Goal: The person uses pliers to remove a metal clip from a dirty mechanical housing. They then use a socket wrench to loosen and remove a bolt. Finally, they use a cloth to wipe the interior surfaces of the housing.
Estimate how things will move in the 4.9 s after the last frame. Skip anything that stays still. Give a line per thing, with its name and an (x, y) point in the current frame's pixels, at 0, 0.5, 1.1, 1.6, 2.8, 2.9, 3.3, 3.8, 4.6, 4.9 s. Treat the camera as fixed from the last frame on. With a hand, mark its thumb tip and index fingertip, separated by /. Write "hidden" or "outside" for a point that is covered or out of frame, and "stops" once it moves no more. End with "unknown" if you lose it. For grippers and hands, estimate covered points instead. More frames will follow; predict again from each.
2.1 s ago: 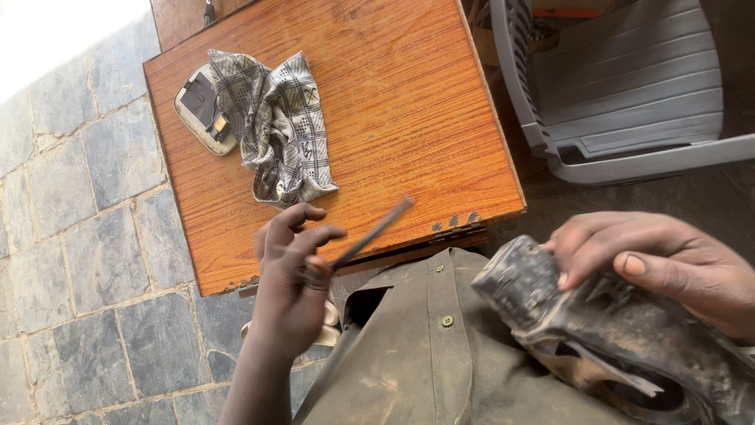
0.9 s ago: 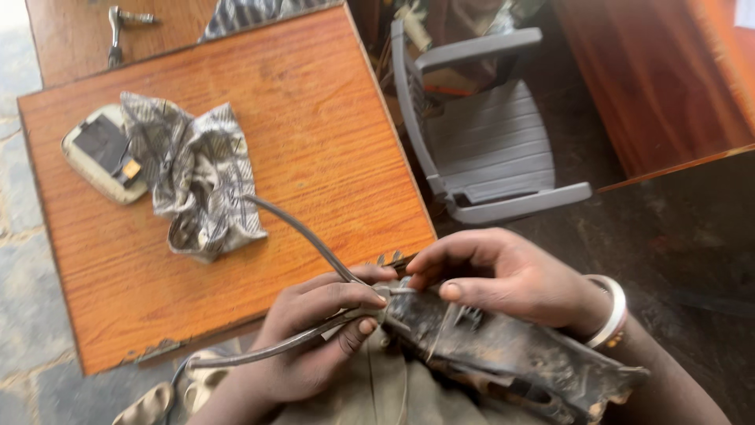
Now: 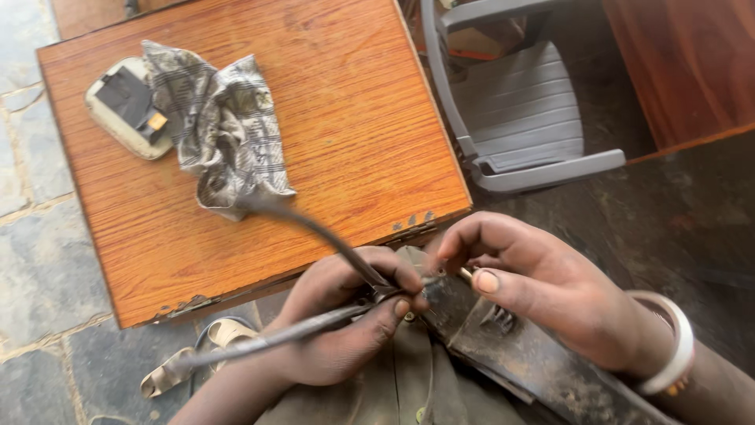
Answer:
metal pliers: (333, 289) (297, 275) (280, 303) (264, 304) (245, 325) (263, 295) (245, 357) (285, 327) (286, 318) (294, 322)
dirty black plastic housing: (525, 360) (537, 366) (506, 354) (495, 367) (493, 370) (493, 367) (487, 373) (488, 378) (483, 377) (483, 371)
left hand: (401, 307)/(413, 289) (392, 331)/(400, 317) (371, 310)/(373, 295) (348, 320)/(347, 310) (313, 330)/(296, 292) (318, 307)/(310, 276) (346, 364)/(352, 334) (367, 338)/(367, 328) (365, 321)/(371, 317) (371, 326)/(372, 321)
right hand: (481, 277)/(437, 255) (509, 317)/(461, 303) (422, 284)/(386, 293) (408, 295)/(390, 308) (412, 294)/(386, 296) (412, 289)/(384, 292) (408, 301)/(384, 302) (401, 303)/(385, 313) (407, 303)/(400, 322) (400, 294)/(383, 313)

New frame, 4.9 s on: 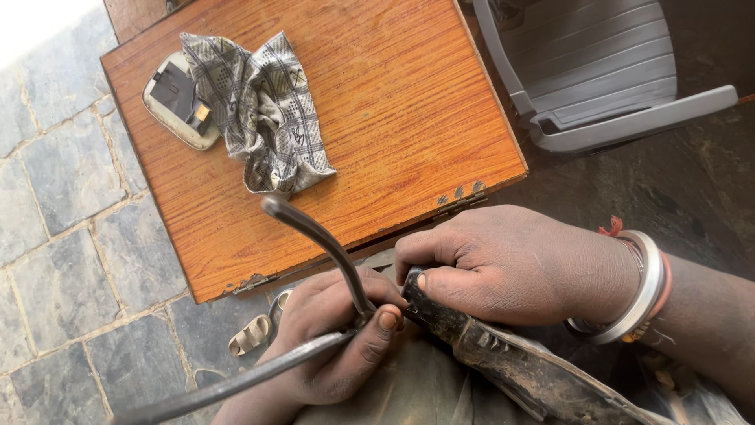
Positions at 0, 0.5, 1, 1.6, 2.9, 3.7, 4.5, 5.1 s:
metal pliers: (313, 313) (327, 314) (356, 298) (328, 296) (412, 315) (366, 277) (302, 298) (362, 207)
dirty black plastic housing: (525, 372) (532, 370) (521, 382) (539, 373) (540, 385) (552, 372) (602, 334) (537, 260)
left hand: (394, 316)/(396, 310) (403, 315)/(406, 306) (424, 318)/(410, 322) (415, 307)/(414, 304) (434, 340)/(423, 328) (427, 310)/(428, 292) (386, 276)/(408, 266) (390, 183)/(416, 173)
right hand: (426, 282)/(412, 299) (424, 282)/(416, 299) (432, 298)/(401, 291) (462, 284)/(434, 292) (438, 295)/(433, 307) (458, 283)/(413, 282) (508, 237)/(460, 234) (542, 374)/(584, 407)

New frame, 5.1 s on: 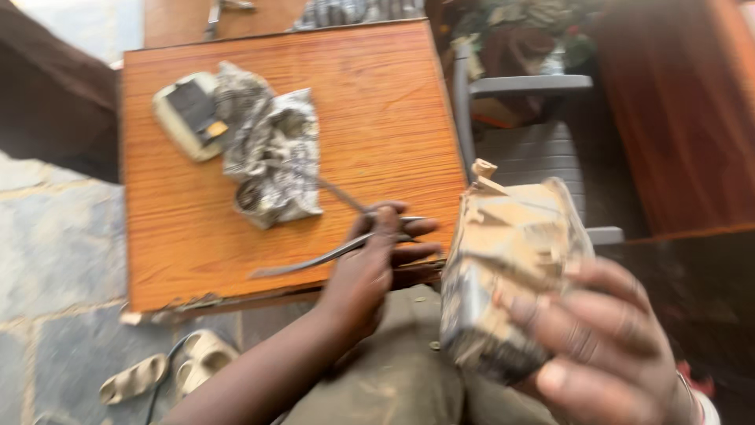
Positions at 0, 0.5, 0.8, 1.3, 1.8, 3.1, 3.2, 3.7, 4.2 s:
metal pliers: (352, 234) (408, 228) (391, 244) (325, 275) (335, 209) (618, 175) (624, 159) (620, 156) (612, 146)
dirty black plastic housing: (516, 272) (491, 307) (492, 340) (508, 305) (461, 304) (634, 166) (649, 152) (648, 145) (618, 166)
left hand: (383, 217)/(400, 216) (438, 220)/(465, 231) (437, 247)/(453, 260) (400, 303)/(413, 288) (358, 199)/(383, 209) (670, 202)/(662, 184) (678, 195)/(668, 178) (669, 188)/(659, 179) (661, 179)/(646, 179)
right hand: (506, 366)/(553, 358) (523, 385)/(495, 274) (583, 419)/(501, 311) (564, 302)/(529, 295) (499, 236)/(490, 234) (667, 186)/(666, 203) (686, 169)/(672, 188) (685, 164)/(664, 183) (640, 173)/(622, 187)

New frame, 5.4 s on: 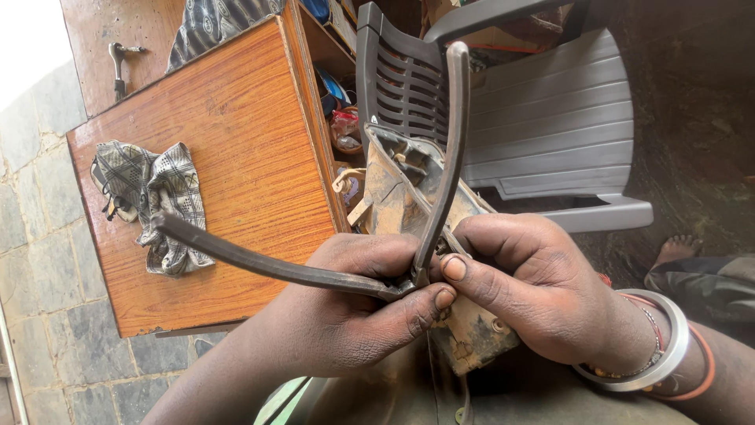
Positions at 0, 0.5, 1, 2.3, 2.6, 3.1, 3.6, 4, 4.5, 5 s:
metal pliers: (377, 254) (381, 305) (371, 265) (377, 324) (309, 302) (367, 340) (390, 368) (397, 375) (361, 347) (330, 384)
dirty black plastic housing: (431, 236) (422, 226) (427, 236) (426, 229) (434, 243) (420, 247) (433, 238) (440, 242) (418, 257) (423, 262)
left hand: (446, 304)/(448, 287) (433, 343)/(451, 322) (432, 317)/(438, 301) (425, 341)/(434, 321) (424, 338)/(423, 330) (435, 387)/(423, 375) (453, 395)/(425, 384) (445, 397)/(416, 388) (432, 383)/(421, 380) (436, 393)/(427, 384)
right hand: (455, 270)/(431, 279) (459, 299)/(421, 285) (460, 277)/(437, 291) (445, 297)/(413, 293) (442, 287)/(449, 313) (458, 291)/(428, 293) (454, 307)/(460, 328) (453, 321)/(461, 338) (442, 305)/(430, 317) (452, 301)/(443, 314)

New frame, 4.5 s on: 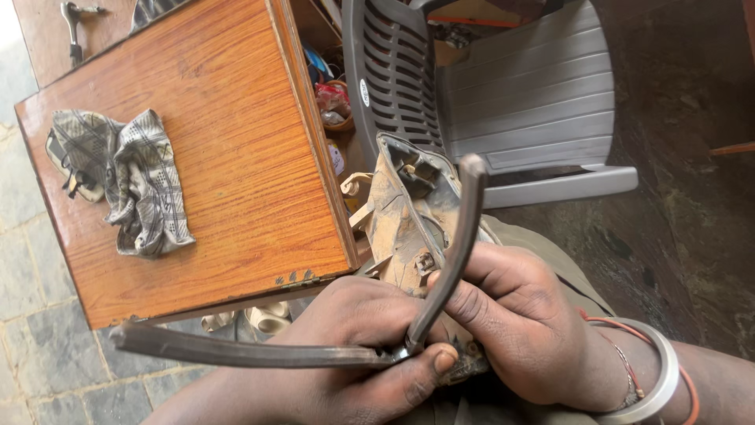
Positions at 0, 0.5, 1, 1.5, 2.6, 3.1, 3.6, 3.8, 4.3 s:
metal pliers: (377, 331) (345, 371) (283, 384) (364, 387) (249, 233) (224, 243) stops
dirty black plastic housing: (419, 242) (423, 247) (476, 186) (479, 173) (419, 225) (370, 268) (300, 351) (288, 350) (265, 341)
left hand: (442, 367)/(429, 365) (448, 377)/(436, 368) (402, 344)/(383, 321) (436, 330)/(410, 318) (263, 247)/(245, 237) (255, 229)/(236, 220) (278, 408)/(274, 381) (268, 420)/(262, 388) (266, 395)/(240, 349)
right hand: (445, 289)/(432, 302) (454, 286)/(444, 300) (481, 231)/(466, 243) (472, 240)/(469, 245) (506, 220)/(433, 179) (420, 298)/(391, 233) outside/(344, 313) outside/(328, 315) (260, 387)/(297, 299)

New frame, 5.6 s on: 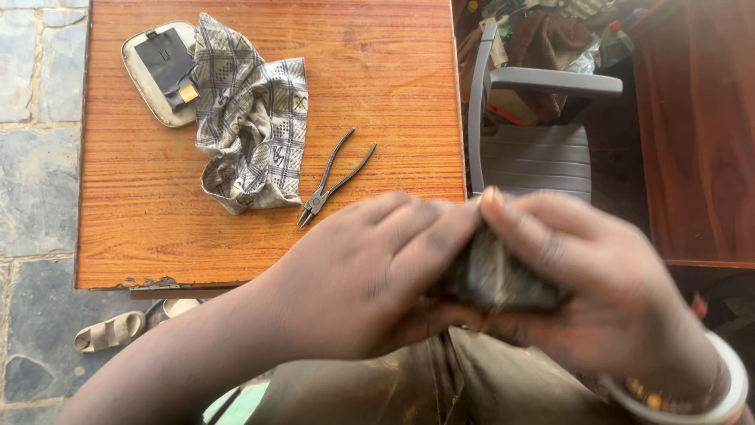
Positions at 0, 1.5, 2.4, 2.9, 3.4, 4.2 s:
dirty black plastic housing: (495, 272) (454, 298) (504, 199) (511, 199) (495, 183) (556, 241)
left hand: (465, 323)/(476, 203) (413, 361)/(408, 254) (418, 303)/(393, 252) (450, 315)/(445, 272) (438, 282)/(433, 233) (457, 333)/(437, 267)
right hand: (476, 323)/(483, 196) (506, 374)/(396, 230) (512, 317)/(512, 314) (467, 320)/(470, 299) (449, 322)/(468, 313) (510, 331)/(493, 301)

